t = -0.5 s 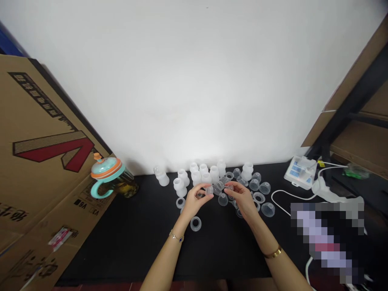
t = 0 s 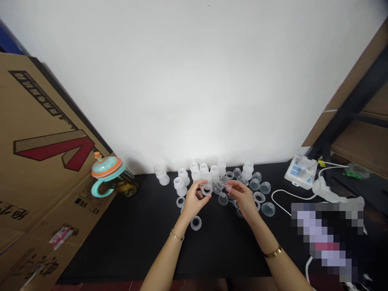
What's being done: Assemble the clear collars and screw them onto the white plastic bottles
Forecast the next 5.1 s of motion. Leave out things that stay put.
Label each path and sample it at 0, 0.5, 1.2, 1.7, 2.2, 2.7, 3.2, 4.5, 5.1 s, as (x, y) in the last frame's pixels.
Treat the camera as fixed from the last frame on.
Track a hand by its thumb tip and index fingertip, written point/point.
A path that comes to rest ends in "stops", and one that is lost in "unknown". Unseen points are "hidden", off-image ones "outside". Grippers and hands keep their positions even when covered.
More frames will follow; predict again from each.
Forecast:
translucent plastic screw collar: (207, 189) (208, 189) (209, 187) (210, 188) (211, 189) (212, 191) stops
clear silicone nipple: (229, 188) (231, 186) (228, 192) (225, 192) (223, 192) (218, 194) stops
left hand: (210, 194)/(207, 183) (212, 194)/(208, 183) (211, 192)/(210, 184) (207, 186)/(209, 187) (209, 185)/(206, 188) (211, 186)/(207, 190) (215, 191)/(211, 192) (218, 196)/(219, 190) (214, 195)/(214, 190)
right hand: (227, 186)/(228, 183) (229, 184)/(227, 184) (226, 190)/(223, 186) (224, 189)/(224, 189) (223, 189)/(220, 186) (219, 192)/(220, 192) (218, 193)/(221, 195) (219, 194)/(218, 192) (219, 195)/(217, 190)

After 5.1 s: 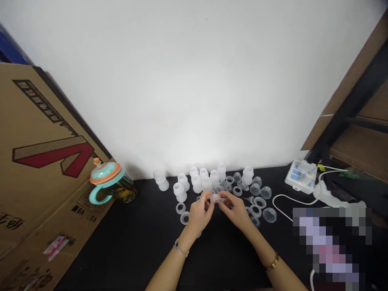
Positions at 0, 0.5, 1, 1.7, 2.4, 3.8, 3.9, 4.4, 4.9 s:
right hand: (219, 201)/(217, 195) (219, 201)/(217, 196) (217, 202)/(216, 198) (217, 203)/(216, 203) (218, 202)/(216, 202) (218, 203)/(216, 204) stops

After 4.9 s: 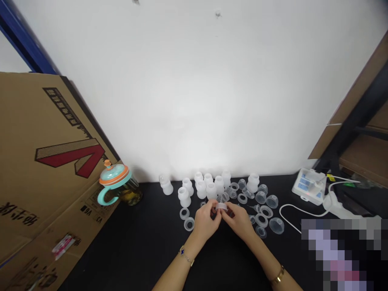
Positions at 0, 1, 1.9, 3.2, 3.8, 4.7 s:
right hand: (222, 209)/(221, 212) (223, 211)/(221, 212) (223, 210)/(222, 213) (223, 210)/(225, 216) (223, 211)/(225, 216) (221, 208)/(220, 199)

